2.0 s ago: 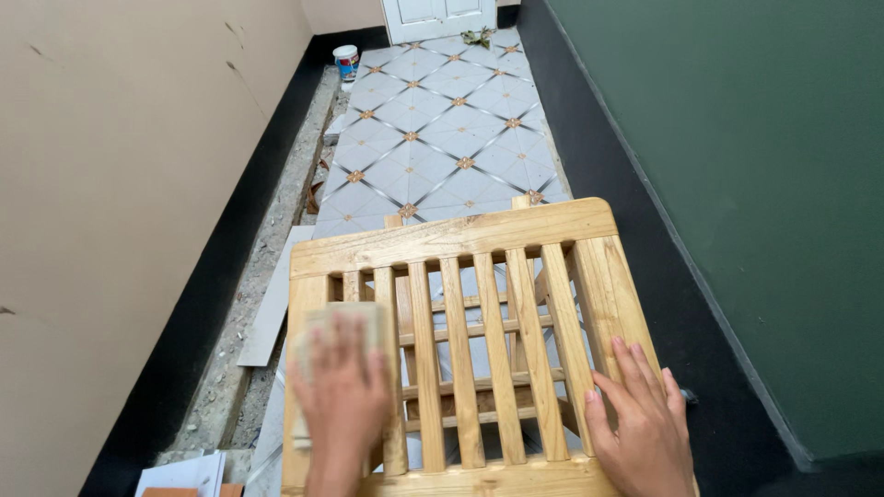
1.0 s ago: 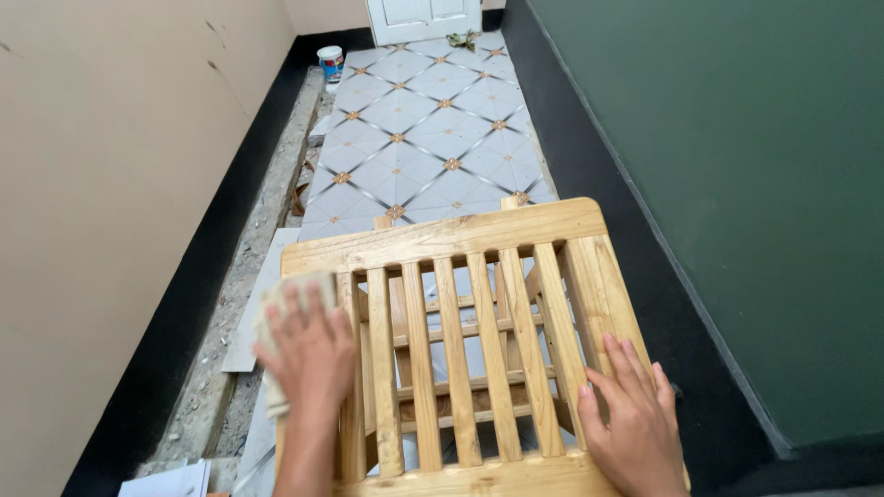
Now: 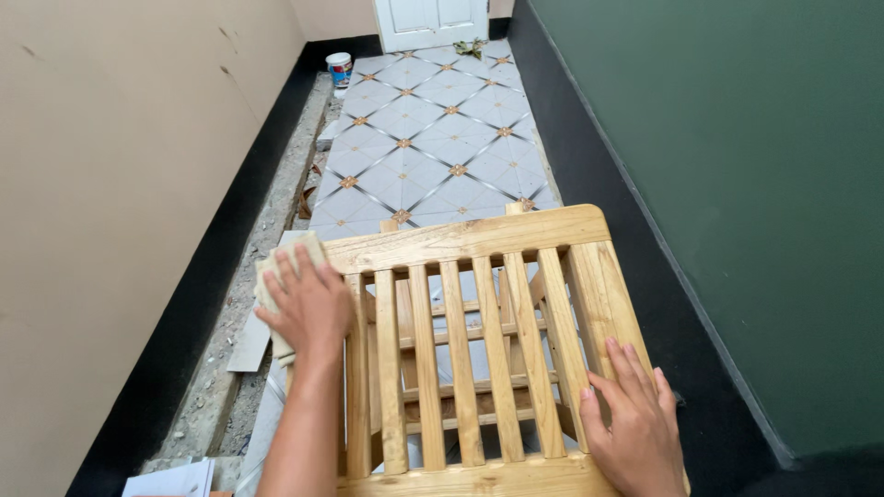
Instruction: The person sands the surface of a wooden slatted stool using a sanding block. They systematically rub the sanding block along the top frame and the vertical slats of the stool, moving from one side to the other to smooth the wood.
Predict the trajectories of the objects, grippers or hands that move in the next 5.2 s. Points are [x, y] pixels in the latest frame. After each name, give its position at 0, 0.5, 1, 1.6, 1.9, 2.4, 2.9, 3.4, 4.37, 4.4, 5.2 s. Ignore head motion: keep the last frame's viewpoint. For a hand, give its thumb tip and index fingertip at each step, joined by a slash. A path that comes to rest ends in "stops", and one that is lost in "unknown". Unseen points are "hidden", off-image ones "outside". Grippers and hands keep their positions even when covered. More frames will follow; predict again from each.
folded beige sanding cloth: [293, 287] [378, 258] [393, 259] [429, 325] [474, 402] [448, 335] [444, 310] [453, 316] [416, 347] [445, 379] [359, 291]
left hand: [332, 264]/[305, 242] [430, 250]/[407, 216] [452, 261]/[432, 222] [482, 359]/[481, 310] [512, 454]/[526, 402] [493, 377]/[502, 337] [481, 364]/[504, 333] [486, 353]/[493, 320] [456, 374]/[456, 330] [468, 403]/[475, 360] [422, 320]/[405, 273]

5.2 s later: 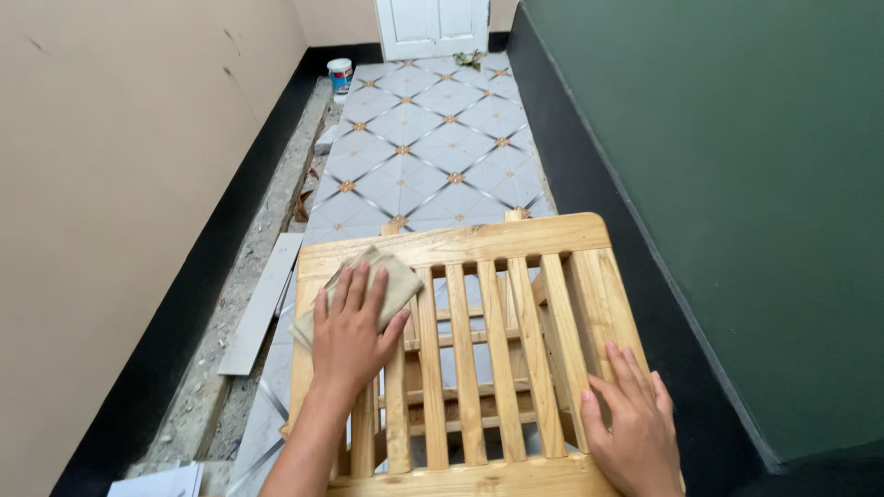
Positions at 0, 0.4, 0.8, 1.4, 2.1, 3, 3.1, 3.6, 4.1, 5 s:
folded beige sanding cloth: [358, 297] [379, 358] [386, 466] [362, 325] [326, 430] [448, 457] [383, 448] [519, 431] [505, 415] [627, 397]
left hand: [419, 325]/[402, 279] [419, 398]/[412, 343] [420, 495]/[423, 444] [389, 347]/[390, 303] [353, 428]/[319, 392] [469, 477]/[458, 427] [410, 466]/[396, 409] [528, 430]/[504, 384] [422, 447]/[391, 406] [426, 449]/[409, 417]
right hand: [589, 396]/[592, 378] [590, 397]/[593, 380] [591, 400]/[595, 383] [587, 404]/[590, 387] [587, 405]/[590, 389] [590, 406]/[591, 379] [589, 407]/[589, 381] [594, 418]/[589, 391] [494, 465]/[507, 412] [586, 426]/[594, 374]

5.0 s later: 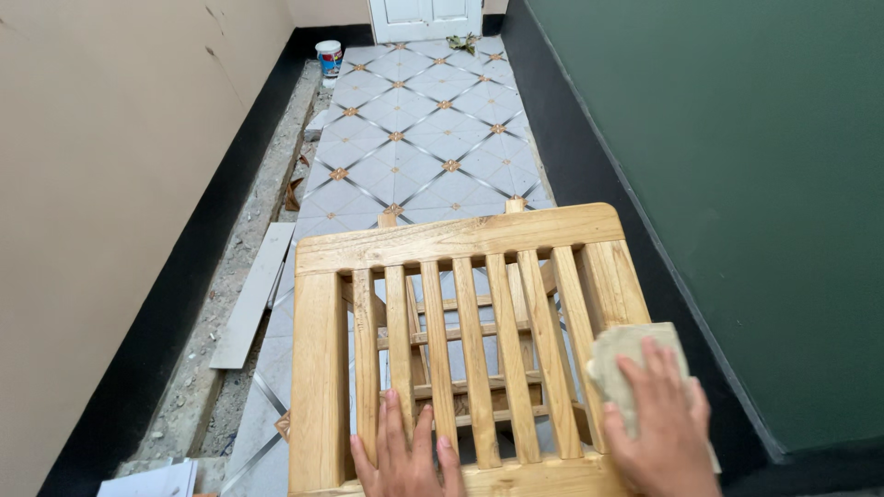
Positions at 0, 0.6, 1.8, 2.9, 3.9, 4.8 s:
folded beige sanding cloth: [645, 387] [596, 387] [547, 436] [566, 448] [561, 413] [648, 410]
left hand: [439, 440]/[421, 407] [442, 439]/[425, 407] [442, 438]/[426, 410] [459, 446]/[427, 412] [455, 447]/[431, 460] [450, 447]/[435, 459]
right hand: [602, 415]/[611, 363] [569, 421]/[583, 364] [541, 468]/[538, 419] [559, 473]/[547, 437] [535, 450]/[545, 395] [612, 440]/[625, 388]

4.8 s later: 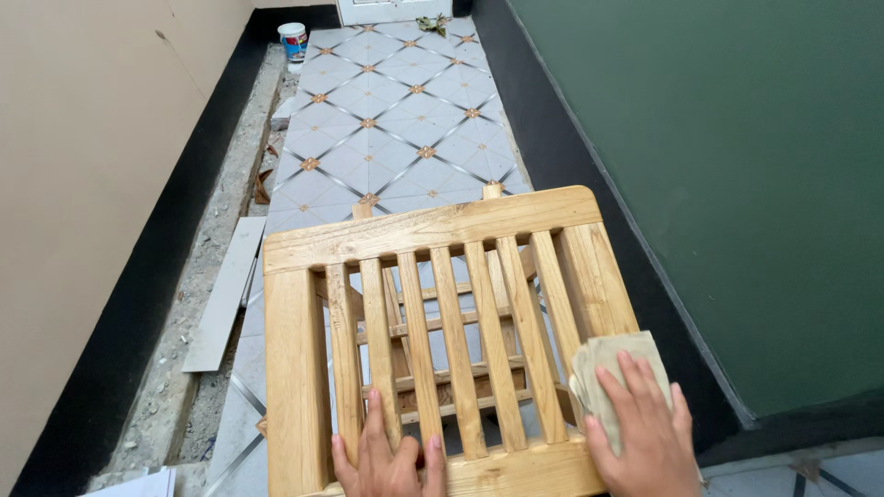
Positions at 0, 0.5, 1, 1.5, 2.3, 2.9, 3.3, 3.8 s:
folded beige sanding cloth: [623, 391] [596, 404] [585, 406] [542, 421] [602, 376] [578, 382] [612, 391] [579, 413]
left hand: [431, 441]/[417, 454] [438, 449]/[413, 454] [441, 447]/[412, 448] [442, 446]/[414, 448] [437, 444]/[416, 402] stops
right hand: [589, 423]/[600, 371] [563, 443]/[569, 390] [556, 447]/[565, 394] [520, 463]/[524, 407] [565, 407]/[577, 355] [542, 418]/[554, 367] [574, 424]/[585, 372] [555, 462]/[558, 410]

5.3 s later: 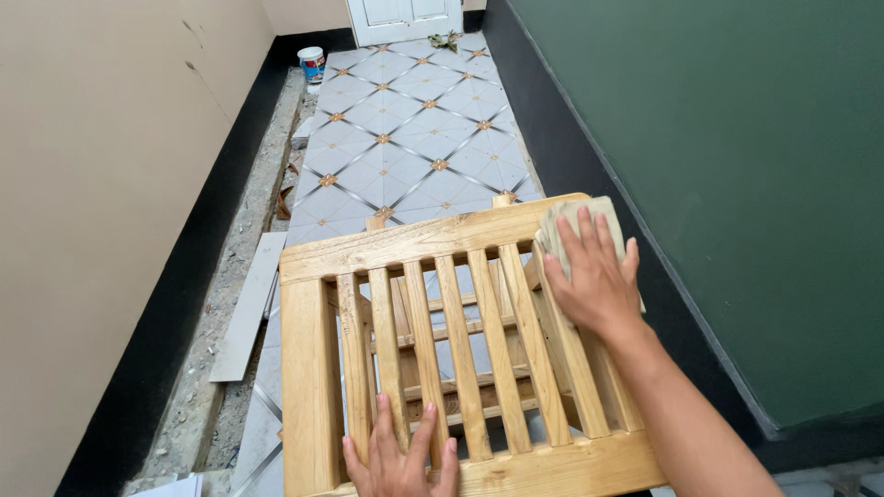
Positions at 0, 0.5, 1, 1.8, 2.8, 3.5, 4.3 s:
folded beige sanding cloth: [584, 250] [599, 342] [596, 377] [524, 367] [564, 381] [601, 363] [572, 423]
right hand: [550, 260]/[564, 217] [571, 377]/[572, 320] [563, 414]/[568, 357] [490, 407]/[498, 350] [519, 418]/[528, 366] [545, 422]/[536, 366] [563, 471]/[554, 416]

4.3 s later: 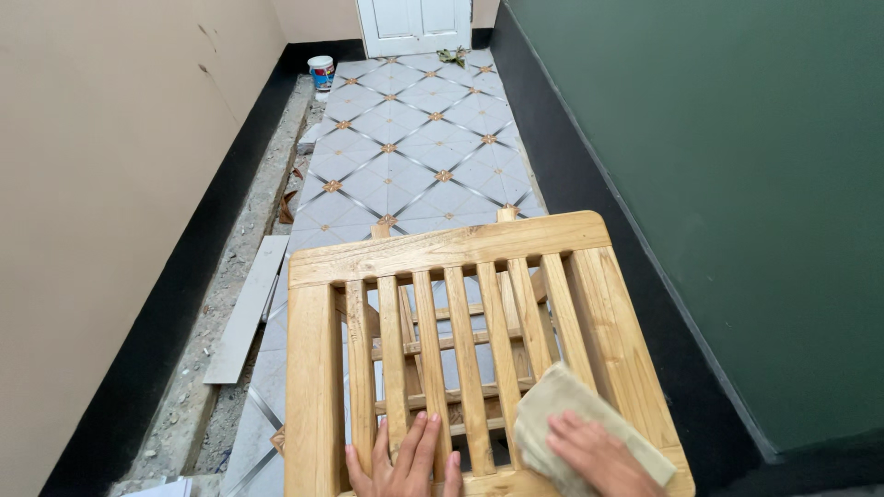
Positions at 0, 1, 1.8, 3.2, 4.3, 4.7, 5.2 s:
folded beige sanding cloth: [580, 432] [552, 439] [544, 444] [540, 444] [556, 422] [592, 379] [616, 389]
left hand: [450, 459]/[432, 413] [450, 456]/[431, 411] [446, 459]/[423, 408] [316, 440]/[277, 416] [414, 449]/[368, 394] [411, 445]/[371, 399] [406, 446]/[370, 401]
right hand: [570, 481]/[562, 425] outside/[628, 493] [561, 424]/[572, 381] [531, 477]/[523, 413] [521, 466]/[524, 400] [546, 393]/[562, 342] [573, 403]/[587, 350]

